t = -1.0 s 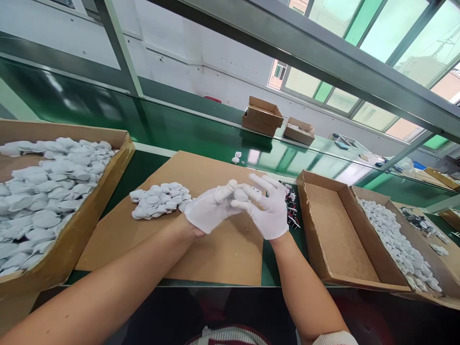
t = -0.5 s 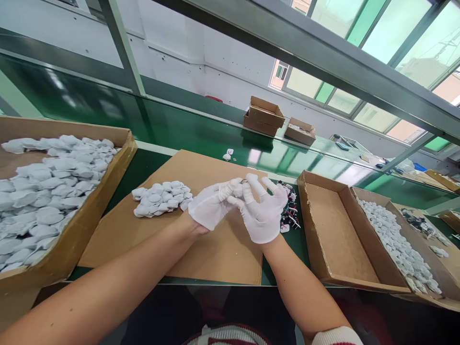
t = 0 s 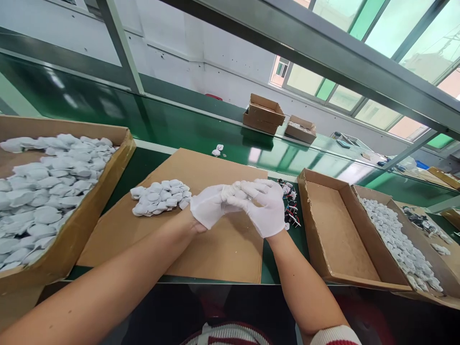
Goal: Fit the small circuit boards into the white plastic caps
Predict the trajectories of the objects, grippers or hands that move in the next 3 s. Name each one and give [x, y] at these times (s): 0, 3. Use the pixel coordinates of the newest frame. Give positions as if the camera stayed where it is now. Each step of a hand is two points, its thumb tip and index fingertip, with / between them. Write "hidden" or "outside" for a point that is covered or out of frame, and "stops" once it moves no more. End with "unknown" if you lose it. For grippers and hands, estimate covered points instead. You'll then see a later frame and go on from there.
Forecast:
left hand: [245, 193]/[245, 193] [219, 173]/[225, 164]
right hand: [231, 196]/[233, 188] [245, 184]/[250, 182]

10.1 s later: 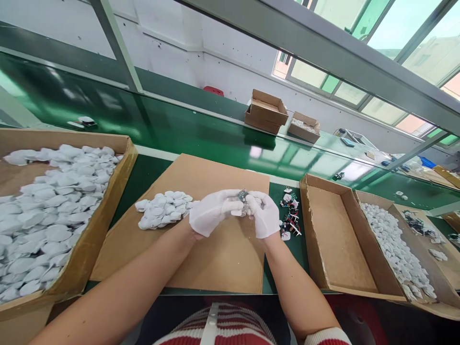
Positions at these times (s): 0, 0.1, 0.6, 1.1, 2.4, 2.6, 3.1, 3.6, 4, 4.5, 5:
small wired circuit board: [242, 196] [240, 194] [236, 188] [242, 194] [239, 196] [238, 195] [242, 199] hidden hidden hidden hidden
white plastic cap: hidden hidden hidden [248, 199] [244, 198] [242, 197] [246, 204] [241, 201] [233, 198] [238, 206] hidden
left hand: [249, 202]/[249, 204] [246, 200]/[246, 202] [240, 191]/[240, 194] [244, 198]/[246, 192] [239, 207]/[240, 197] [242, 202]/[245, 195] [246, 203]/[249, 202] [239, 196]/[245, 191] [236, 190]/[242, 196] [242, 198]/[245, 207] [242, 200]/[247, 204]
right hand: [246, 194]/[246, 194] [248, 193]/[246, 191] [252, 192]/[256, 187] [245, 201]/[245, 193] [231, 208]/[238, 189] [239, 204]/[242, 187] [248, 200]/[245, 197] unknown

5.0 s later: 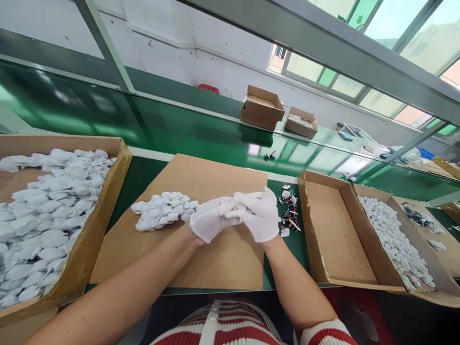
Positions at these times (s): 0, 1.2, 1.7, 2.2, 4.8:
right hand: [228, 209]/[232, 195] [227, 209]/[234, 194] [231, 209]/[232, 198] [224, 208]/[230, 196] [251, 209]/[257, 209]

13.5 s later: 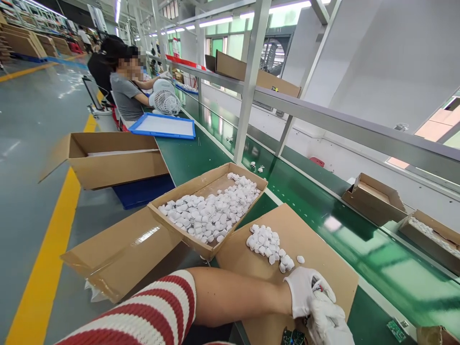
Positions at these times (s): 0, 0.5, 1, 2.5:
small wired circuit board: hidden [314, 283] [326, 293] hidden

